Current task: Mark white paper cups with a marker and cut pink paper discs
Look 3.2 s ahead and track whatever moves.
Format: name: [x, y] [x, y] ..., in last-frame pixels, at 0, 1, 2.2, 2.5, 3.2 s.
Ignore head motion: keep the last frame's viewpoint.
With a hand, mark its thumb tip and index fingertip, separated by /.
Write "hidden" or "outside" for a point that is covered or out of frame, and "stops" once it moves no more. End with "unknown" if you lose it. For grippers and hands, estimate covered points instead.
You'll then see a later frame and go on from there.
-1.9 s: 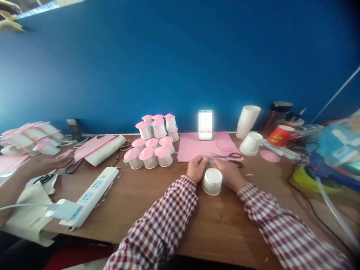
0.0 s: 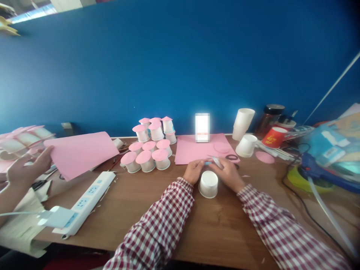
white paper cup: [208, 184] [208, 184] [200, 152] [201, 152] [203, 153]
white marker with blue end: [218, 163] [258, 155] [219, 153] [220, 153] [227, 165]
blue marker cap: [208, 163] [249, 160] stops
left hand: [206, 160]/[210, 160] [198, 156]/[207, 159] [196, 153]/[201, 152] [197, 151]/[204, 150] [197, 150]/[206, 150]
right hand: [212, 163]/[209, 159] [252, 157]/[255, 156] [221, 158]/[219, 148] [217, 162]/[210, 158] [219, 162]/[214, 158]

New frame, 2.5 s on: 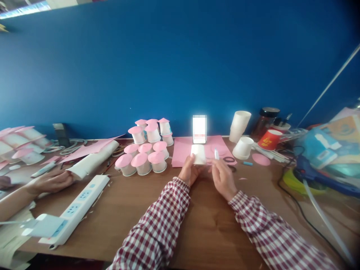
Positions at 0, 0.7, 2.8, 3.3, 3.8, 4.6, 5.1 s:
white marker with blue end: [217, 155] [224, 168] stops

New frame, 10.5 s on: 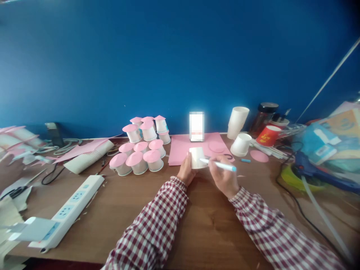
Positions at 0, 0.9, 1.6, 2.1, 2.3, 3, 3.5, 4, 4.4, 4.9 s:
white marker with blue end: [219, 165] [221, 163] [222, 162] [222, 163] [222, 163] [224, 163] [216, 161] [208, 166] stops
right hand: [211, 162]/[211, 162] [213, 160]/[212, 161] [214, 160]/[214, 161] [214, 160]/[214, 161] [214, 160]/[214, 161] [217, 159]/[216, 165] [212, 160]/[208, 154] [205, 164]/[202, 156] stops

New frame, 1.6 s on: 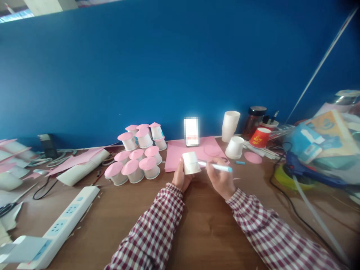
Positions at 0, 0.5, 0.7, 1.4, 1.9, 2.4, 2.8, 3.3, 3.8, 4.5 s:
white paper cup: [191, 163] [191, 163] [191, 163] [191, 163] [189, 162] [189, 165] [190, 163] [189, 163] [187, 164] [186, 169]
white marker with blue end: [216, 167] [216, 167] [216, 167] [218, 167] [211, 166] [204, 171] [204, 171] [204, 171] [205, 171] [213, 170]
left hand: [182, 157]/[196, 158] [182, 157]/[196, 158] [181, 157]/[195, 158] [182, 157]/[195, 159] [180, 156]/[193, 157] [181, 157]/[195, 157] [181, 156]/[194, 157] [179, 156]/[192, 157] [176, 160]/[189, 158] [178, 169]/[185, 165]
right hand: [208, 165]/[208, 165] [208, 165]/[208, 166] [208, 165]/[208, 166] [210, 163]/[211, 169] [206, 164]/[203, 158] [201, 169]/[198, 160] [202, 170]/[197, 161] [202, 170]/[197, 162] [204, 171]/[199, 161] [205, 172]/[202, 168]

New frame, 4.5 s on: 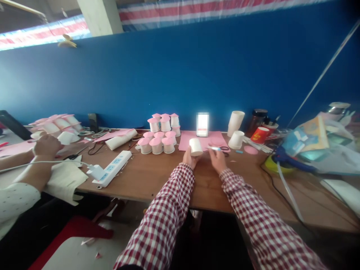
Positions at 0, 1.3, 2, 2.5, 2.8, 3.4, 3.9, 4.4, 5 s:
white marker with blue end: [215, 149] [218, 144] [217, 140] stops
left hand: [190, 145]/[195, 145] [190, 142]/[196, 142] [190, 138]/[195, 139] stops
right hand: [210, 148]/[207, 147] [214, 141]/[212, 146] [214, 136]/[213, 139] [212, 138]/[212, 141] [211, 138]/[211, 141] [211, 139]/[211, 141] [211, 139]/[211, 141] [210, 138]/[210, 140] [210, 138]/[208, 138]

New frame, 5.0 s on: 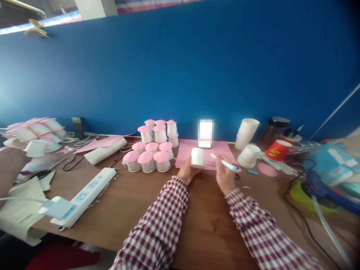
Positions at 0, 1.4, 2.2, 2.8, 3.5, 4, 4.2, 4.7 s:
white marker with blue end: [224, 163] [222, 171] [223, 171] [221, 172] stops
right hand: [217, 158]/[215, 157] [215, 167]/[214, 163] [215, 168]/[214, 163] [212, 169]/[212, 166] stops

